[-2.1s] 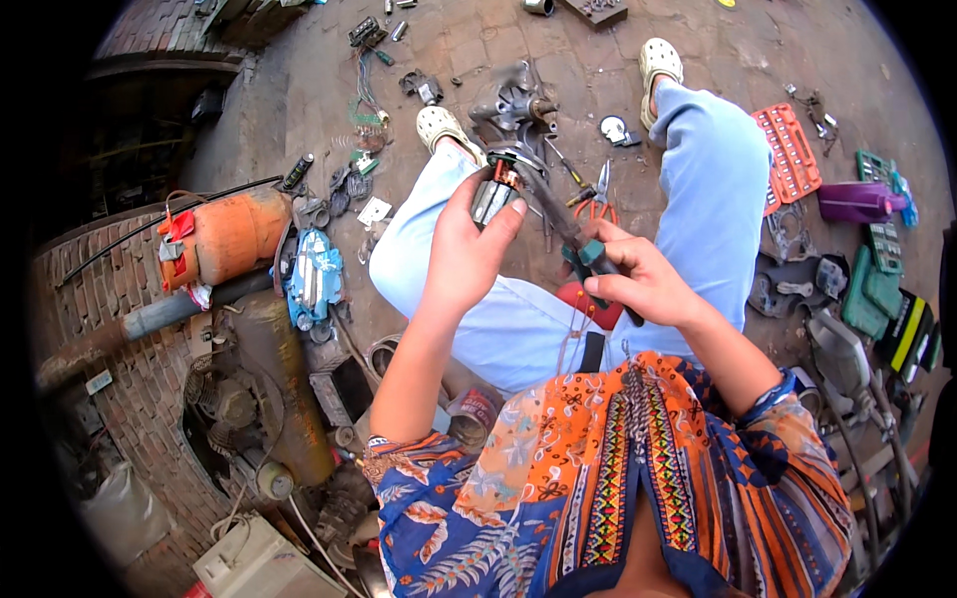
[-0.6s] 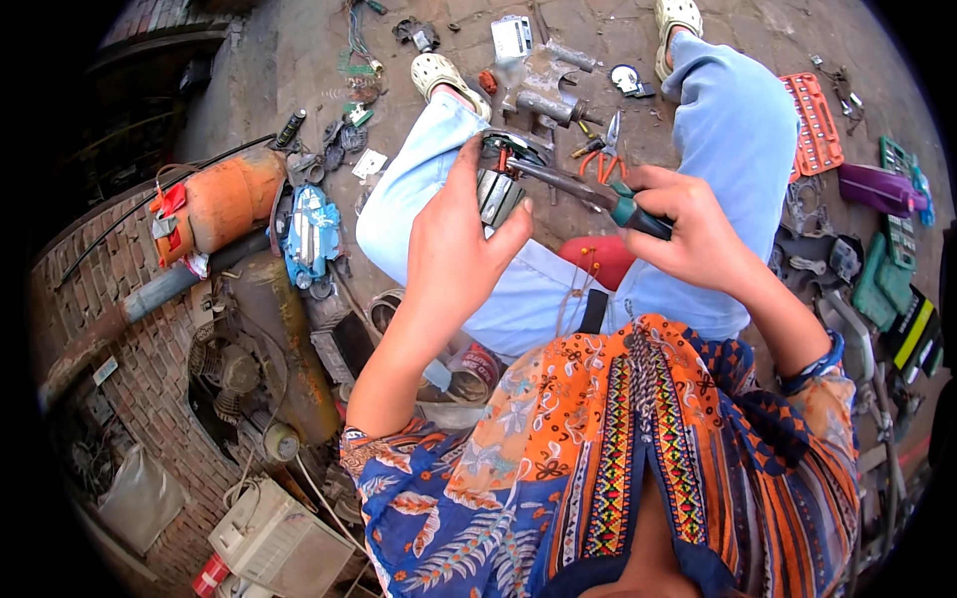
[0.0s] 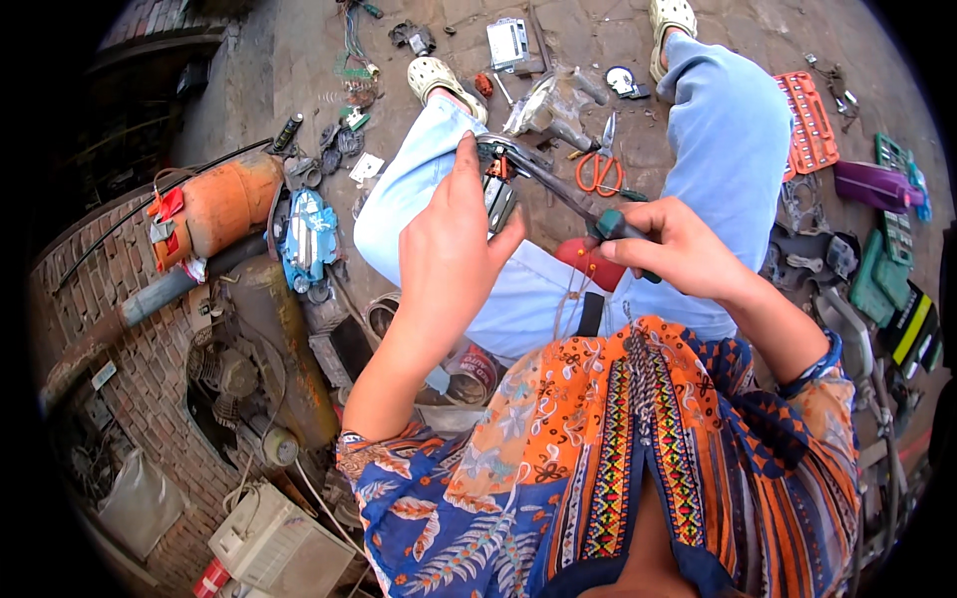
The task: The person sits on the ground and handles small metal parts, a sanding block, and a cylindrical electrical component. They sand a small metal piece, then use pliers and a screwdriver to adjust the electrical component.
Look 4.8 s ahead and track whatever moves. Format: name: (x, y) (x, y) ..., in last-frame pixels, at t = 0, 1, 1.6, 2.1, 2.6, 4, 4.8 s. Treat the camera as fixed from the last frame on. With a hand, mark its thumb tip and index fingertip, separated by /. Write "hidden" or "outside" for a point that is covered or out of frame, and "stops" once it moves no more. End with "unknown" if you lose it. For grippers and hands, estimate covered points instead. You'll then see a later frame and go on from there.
motor armature with metal gear housing: (513, 149) (517, 157) (526, 166) (523, 163) (523, 158) (512, 180) (507, 168)
left hand: (512, 214)/(466, 136) (511, 219)/(478, 139) (512, 219)/(491, 153) (496, 204)/(496, 150) (484, 198)/(496, 147) (503, 222)/(484, 170) (502, 222)/(466, 146)
right hand: (605, 250)/(634, 266) (595, 234)/(624, 240) (595, 249)/(615, 242) (603, 242)/(636, 242) (596, 232)/(627, 234) (594, 242)/(620, 242) (613, 245)/(632, 236)

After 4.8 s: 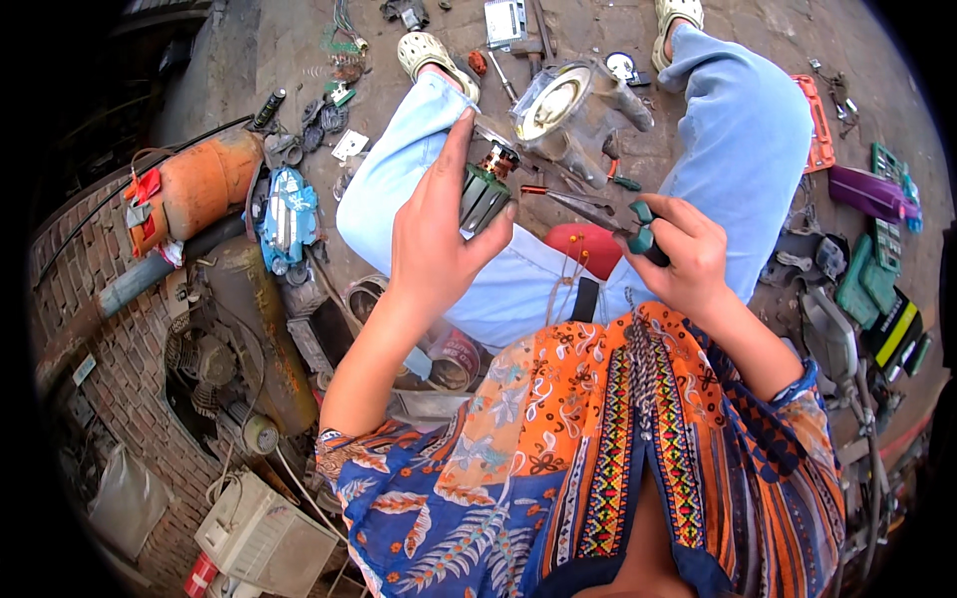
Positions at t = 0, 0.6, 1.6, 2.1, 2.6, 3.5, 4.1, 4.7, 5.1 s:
motor armature with metal gear housing: (516, 147) (467, 96) (512, 101) (518, 110) (506, 105) (511, 105) stops
green-handled long-nose pliers: (616, 224) (629, 162) (608, 192) (604, 199) (597, 178) (600, 184) (599, 185) (590, 191) (569, 207)
left hand: (506, 212)/(466, 117) (472, 138)/(433, 93) (514, 168)/(464, 82) (517, 185)/(474, 86) (517, 177)/(458, 90) (511, 168)/(471, 92) (510, 182)/(476, 99) (508, 183)/(473, 102) (517, 171)/(459, 88)
right hand: (631, 244)/(655, 235) (620, 146)/(620, 159) (613, 232)/(623, 233) (608, 231)/(612, 236) (601, 209)/(616, 202) (603, 216)/(625, 218) (602, 217)/(634, 227) (587, 214)/(601, 234) (590, 201)/(615, 261)

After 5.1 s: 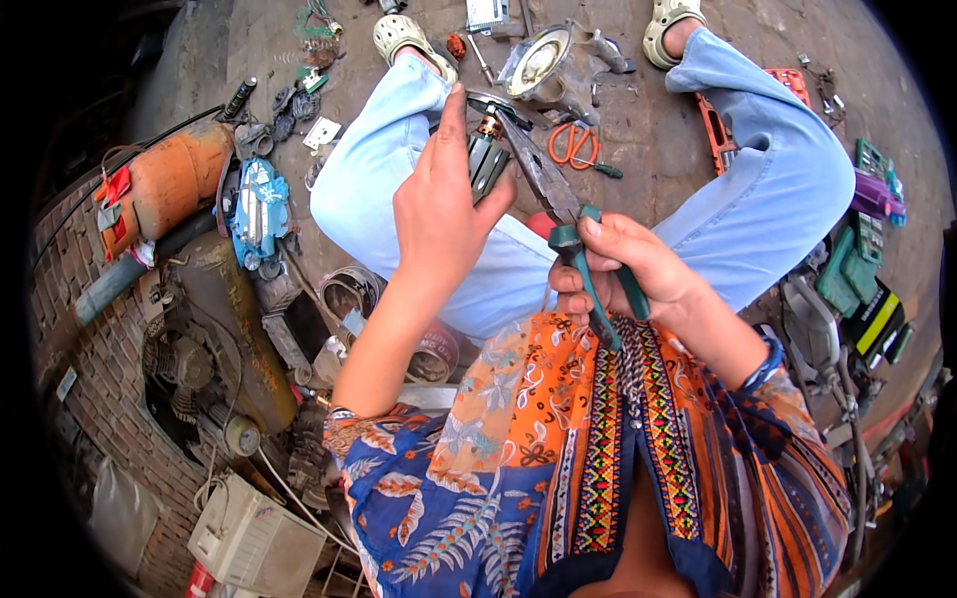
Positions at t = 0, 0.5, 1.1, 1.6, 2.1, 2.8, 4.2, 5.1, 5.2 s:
motor armature with metal gear housing: (505, 111) (493, 92) (434, 114) outside outside (577, 47) (569, 127) (576, 119) (577, 116)
green-handled long-nose pliers: (565, 214) (605, 191) (612, 138) (379, 223) (387, 201) (703, 179) (640, 217) stops
left hand: (508, 171)/(453, 86) (501, 144)/(446, 91) (446, 158)/(433, 128) (553, 14)/(540, 24) outside (590, 97)/(542, 56) (554, 217)/(518, 104) (555, 183)/(529, 100) (560, 179)/(533, 98)
right hand: (588, 209)/(610, 267) (612, 203)/(588, 225) (596, 161)/(591, 162) (406, 205)/(410, 202) (404, 182)/(405, 178) (693, 216)/(689, 224) (641, 245)/(657, 265) (658, 238)/(642, 274) (664, 232)/(642, 276)

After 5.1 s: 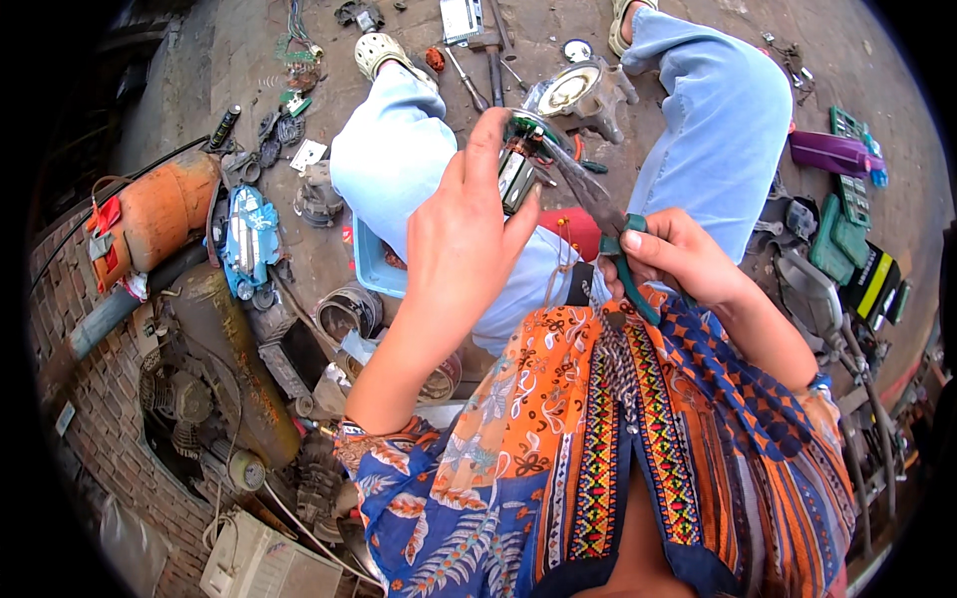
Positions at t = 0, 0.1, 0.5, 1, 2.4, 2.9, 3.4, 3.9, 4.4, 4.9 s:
motor armature with metal gear housing: (538, 130) (539, 126) (538, 123) (541, 122) (535, 120) (530, 111) (526, 115) (528, 117) (525, 110) (518, 84)
green-handled long-nose pliers: (610, 221) (611, 221) (615, 195) (606, 207) (616, 184) (613, 176) (609, 177) (607, 173) (601, 170) (595, 132)
left hand: (524, 192)/(493, 116) (528, 187)/(497, 114) (527, 185)/(501, 125) (526, 185)/(500, 125) (507, 123)/(540, 145) (501, 116)/(537, 138) (497, 121)/(531, 144) (501, 120)/(535, 151) (488, 106)/(536, 148) (477, 79)/(530, 119)
right hand: (627, 234)/(617, 272) (631, 227)/(616, 273) (610, 225)/(626, 231) (606, 236)/(625, 253) (616, 213)/(649, 214) (616, 206)/(655, 214) (612, 206)/(654, 214) (609, 202)/(652, 210) (600, 197)/(629, 205) (596, 159)/(627, 152)

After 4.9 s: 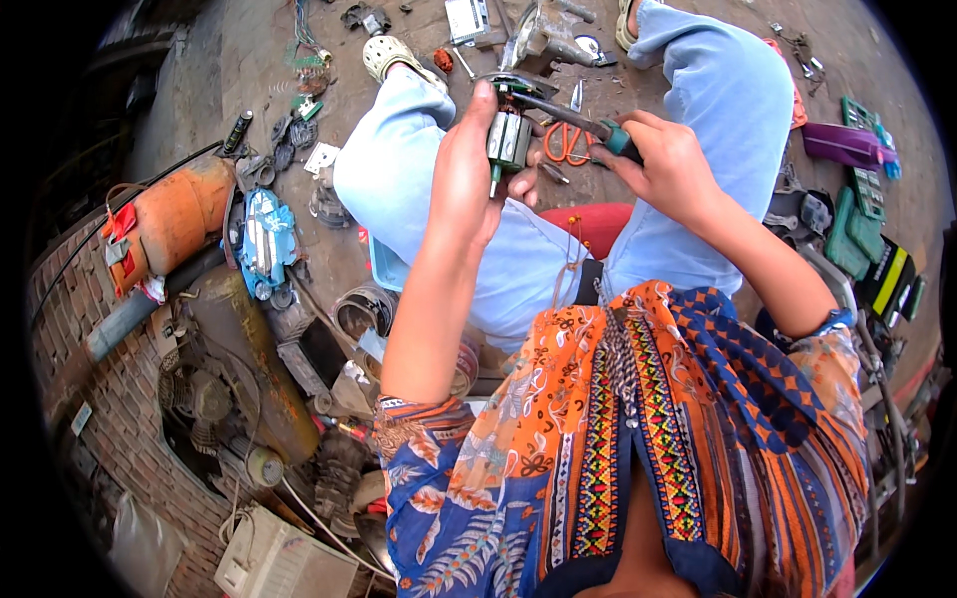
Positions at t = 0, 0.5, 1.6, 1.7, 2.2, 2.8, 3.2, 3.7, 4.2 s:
motor armature with metal gear housing: (519, 87) (514, 78) (507, 93) (503, 92) (500, 96) (519, 123) (525, 126) (523, 122) (519, 115)
green-handled long-nose pliers: (598, 130) (598, 115) (612, 147) (608, 145) (600, 149) (620, 163) (621, 162) (622, 163) (613, 156)
left hand: (479, 83)/(532, 121) (476, 80)/(531, 106) (511, 109)/(498, 125) (515, 110)/(487, 129) (481, 99)/(508, 128) (491, 114)/(533, 135) (500, 112)/(528, 150) (497, 115)/(523, 144) (493, 106)/(517, 138)
right hand: (599, 157)/(630, 148) (597, 136)/(627, 127) (616, 177)/(652, 175) (611, 175)/(643, 174) (604, 178)/(631, 170) (624, 189)/(658, 181) (639, 189)/(673, 179) (634, 190)/(669, 182) (620, 188)/(647, 179)

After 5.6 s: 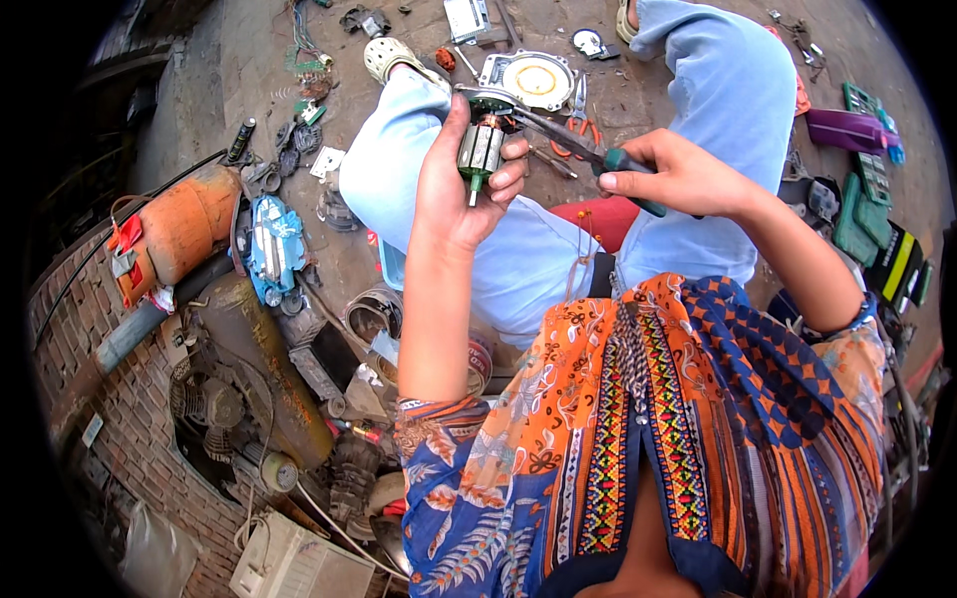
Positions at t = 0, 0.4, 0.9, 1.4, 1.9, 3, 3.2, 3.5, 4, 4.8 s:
motor armature with metal gear housing: (495, 105) (491, 109) (492, 111) (494, 113) (489, 110) (489, 115) (489, 117) (491, 118) (467, 114) (457, 101)
green-handled long-nose pliers: (600, 158) (603, 144) (602, 147) (603, 152) (593, 152) (595, 151) (595, 152) (593, 152) (596, 167) (605, 121)
left hand: (455, 97)/(504, 120) (453, 101)/(502, 121) (456, 104)/(503, 124) (458, 105)/(507, 130) (447, 108)/(501, 128) (449, 112)/(500, 129) (450, 112)/(501, 138) (434, 119)/(503, 146) (422, 123)/(467, 135) (416, 103)/(464, 113)
right hand: (605, 187)/(630, 196) (613, 176)/(646, 172) (613, 177)/(649, 171) (615, 181)/(647, 180) (599, 184)/(626, 173) (606, 182)/(637, 170) (604, 188)/(631, 176) (597, 184)/(617, 162) (602, 200)/(632, 186) (600, 143)/(611, 151)

